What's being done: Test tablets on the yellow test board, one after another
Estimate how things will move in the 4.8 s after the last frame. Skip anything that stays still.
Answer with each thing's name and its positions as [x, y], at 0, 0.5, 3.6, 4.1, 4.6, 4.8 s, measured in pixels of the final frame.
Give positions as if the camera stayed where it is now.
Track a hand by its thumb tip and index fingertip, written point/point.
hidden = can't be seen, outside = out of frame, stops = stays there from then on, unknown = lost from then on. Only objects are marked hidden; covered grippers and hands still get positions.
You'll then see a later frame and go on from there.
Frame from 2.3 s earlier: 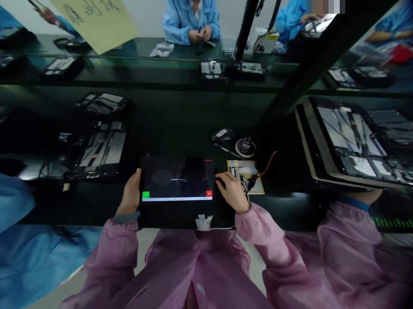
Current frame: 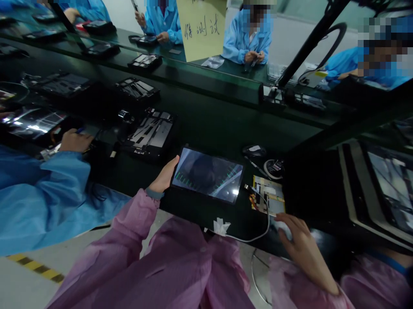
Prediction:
right hand: [280, 225]/[275, 219] [213, 206]/[212, 194] [241, 220]/[235, 214] [239, 218]/[233, 214] [238, 217]/[232, 211] [235, 215]/[233, 203]

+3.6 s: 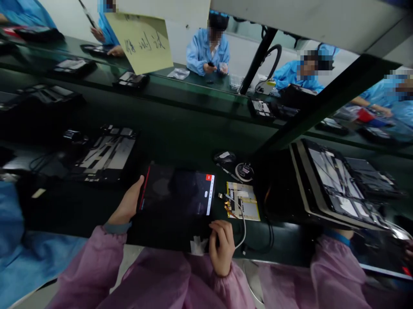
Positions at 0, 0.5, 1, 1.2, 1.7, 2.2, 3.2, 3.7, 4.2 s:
clear protective screen film: hidden hidden hidden hidden hidden hidden [174, 186] [173, 228] [165, 245]
left hand: [145, 176]/[153, 177] [145, 175]/[155, 175] [145, 175]/[154, 176] [145, 175]/[154, 176] [145, 173]/[155, 176] [144, 172]/[156, 177] [138, 170]/[156, 173] [150, 179]/[154, 176] [144, 178]/[152, 175]
right hand: [216, 231]/[209, 227] [214, 229]/[208, 226] [213, 229]/[206, 224] [210, 227]/[206, 215] [190, 232]/[187, 216] [158, 224]/[156, 209] [156, 170]/[154, 171] [198, 257]/[192, 257] [190, 283]/[180, 288]

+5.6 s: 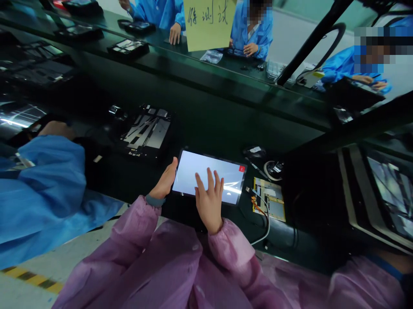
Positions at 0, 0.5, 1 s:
right hand: [200, 188]/[196, 174] [206, 183]/[216, 168] [206, 186]/[214, 171]

